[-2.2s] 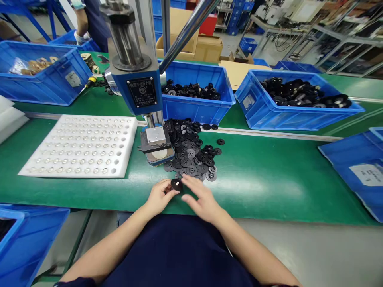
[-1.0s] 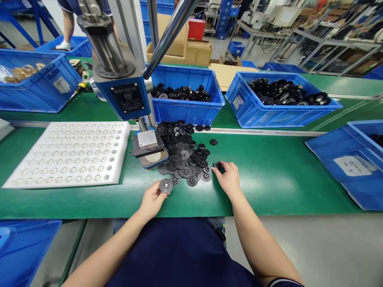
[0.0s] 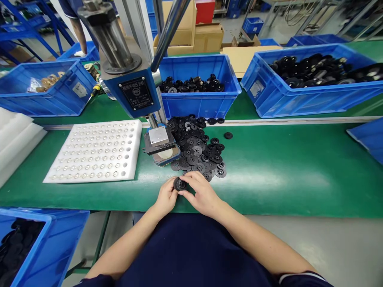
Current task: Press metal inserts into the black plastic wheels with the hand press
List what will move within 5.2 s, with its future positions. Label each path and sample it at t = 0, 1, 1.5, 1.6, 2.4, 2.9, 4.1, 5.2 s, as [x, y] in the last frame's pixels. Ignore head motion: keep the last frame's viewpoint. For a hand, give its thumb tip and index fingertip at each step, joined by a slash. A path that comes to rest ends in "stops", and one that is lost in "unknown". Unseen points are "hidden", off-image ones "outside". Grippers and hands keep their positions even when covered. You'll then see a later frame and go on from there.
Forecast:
steel press lever with red knob: [169, 30] [169, 30] [169, 30] [169, 30] [169, 30] [169, 30] [231, 102] [205, 126]
flat black disc with metal insert: [180, 184] [178, 190] [179, 189] [180, 188] [148, 132] [154, 131] stops
small black plastic wheel: [181, 185] [178, 190] [179, 189] [180, 188] [149, 133] [155, 133] stops
left hand: [178, 186]/[184, 181] [177, 188]/[184, 187] [178, 189]/[184, 188] [179, 189]/[183, 189] [151, 131]/[141, 129] [159, 129]/[157, 128] stops
right hand: [181, 190]/[177, 179] [179, 196]/[175, 184] [178, 195]/[176, 185] [179, 195]/[177, 183] [202, 182]/[201, 177] [211, 167]/[206, 166] unknown

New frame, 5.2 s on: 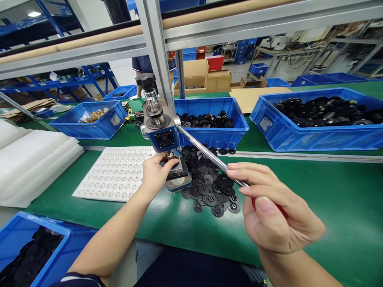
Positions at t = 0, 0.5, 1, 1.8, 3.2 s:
steel press lever with red knob: [215, 159] [205, 160] [202, 158] [195, 156] [221, 65]
flat black disc with metal insert: [171, 161] [170, 160] [169, 161] [167, 160] [177, 213]
small black plastic wheel: [171, 163] [170, 161] [169, 162] [167, 162] [178, 212]
left hand: [176, 159]/[174, 159] [176, 157]/[173, 157] [176, 157]/[172, 157] [176, 157]/[170, 157] [175, 207]/[178, 212]
right hand: [255, 194]/[242, 192] [239, 195]/[229, 185] [232, 198]/[225, 182] [214, 180]/[213, 182] [195, 218]/[188, 216]

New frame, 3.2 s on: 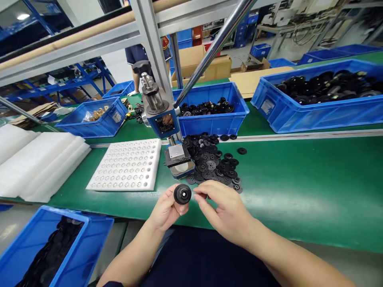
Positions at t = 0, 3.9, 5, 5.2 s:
flat black plastic disc: hidden hidden [219, 177] [204, 190]
right hand: [199, 196]/[193, 195] [242, 165]/[241, 165] [217, 181]/[216, 180] [209, 190]/[205, 183]

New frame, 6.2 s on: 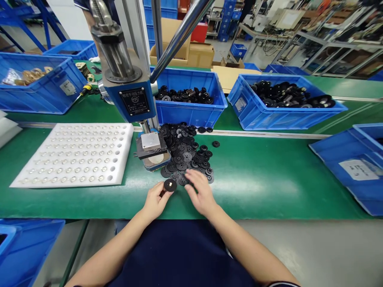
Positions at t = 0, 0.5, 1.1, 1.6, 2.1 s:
round silver metal insert: [171, 184] [170, 184] [169, 184] [164, 186] [168, 192]
small black plastic wheel: hidden [197, 159] [183, 194] [184, 193] [168, 192]
right hand: [186, 188]/[182, 178] [194, 166]/[195, 164] [185, 199]/[181, 196] [179, 196]/[183, 188] [165, 197]/[166, 186]

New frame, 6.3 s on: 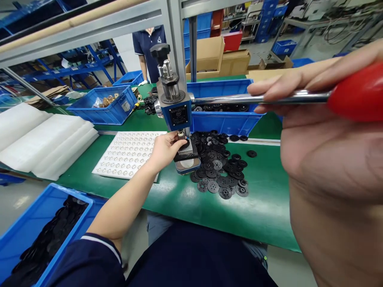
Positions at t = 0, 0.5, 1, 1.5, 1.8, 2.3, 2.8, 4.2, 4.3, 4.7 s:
steel press lever with red knob: [281, 99] [261, 116] [243, 130] [228, 143] [223, 139] [205, 131] [196, 128] [224, 33] stops
round silver metal insert: [181, 136] [181, 136] [180, 139] [178, 139] [178, 140] [176, 137] [173, 135] [172, 152] [189, 164] [196, 192]
flat black plastic disc: [183, 143] [184, 143] [182, 145] [180, 144] [180, 144] [178, 142] [176, 140] [176, 154] [189, 165] [197, 192]
small black plastic wheel: [184, 145] [184, 145] [182, 146] [181, 146] [181, 146] [179, 143] [176, 142] [177, 154] [190, 165] [198, 192]
left hand: [185, 141]/[185, 138] [185, 141]/[186, 140] [185, 142]/[185, 139] [183, 143]/[182, 140] [184, 142]/[181, 140] [181, 143]/[177, 138] [181, 141]/[177, 135] [180, 152]/[174, 149] [187, 165]/[182, 161] [195, 190]/[196, 191]

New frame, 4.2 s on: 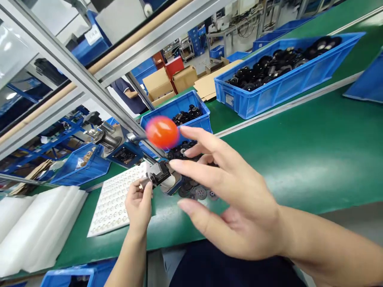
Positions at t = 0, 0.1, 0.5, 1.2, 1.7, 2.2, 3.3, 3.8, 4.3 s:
round silver metal insert: [145, 183] [163, 187] [181, 209] [187, 211] [172, 210] [181, 214] hidden hidden hidden
flat black plastic disc: [150, 183] [163, 188] [179, 210] [186, 212] [176, 208] [179, 214] hidden hidden hidden
small black plastic wheel: [151, 183] [164, 188] [180, 209] [187, 211] [178, 207] [181, 214] hidden hidden hidden
left hand: [151, 179]/[148, 178] [159, 189]/[158, 186] [178, 208]/[183, 207] [178, 209]/[186, 213] [178, 210]/[176, 207] [173, 206]/[179, 215] [194, 204]/[190, 193] [199, 188]/[196, 179] [205, 208]/[201, 194]
right hand: [192, 192]/[173, 170] [199, 193]/[185, 171] [192, 207]/[188, 209] [197, 203]/[196, 209] [200, 203]/[196, 203] [200, 211]/[194, 208] [180, 149]/[183, 141] unknown

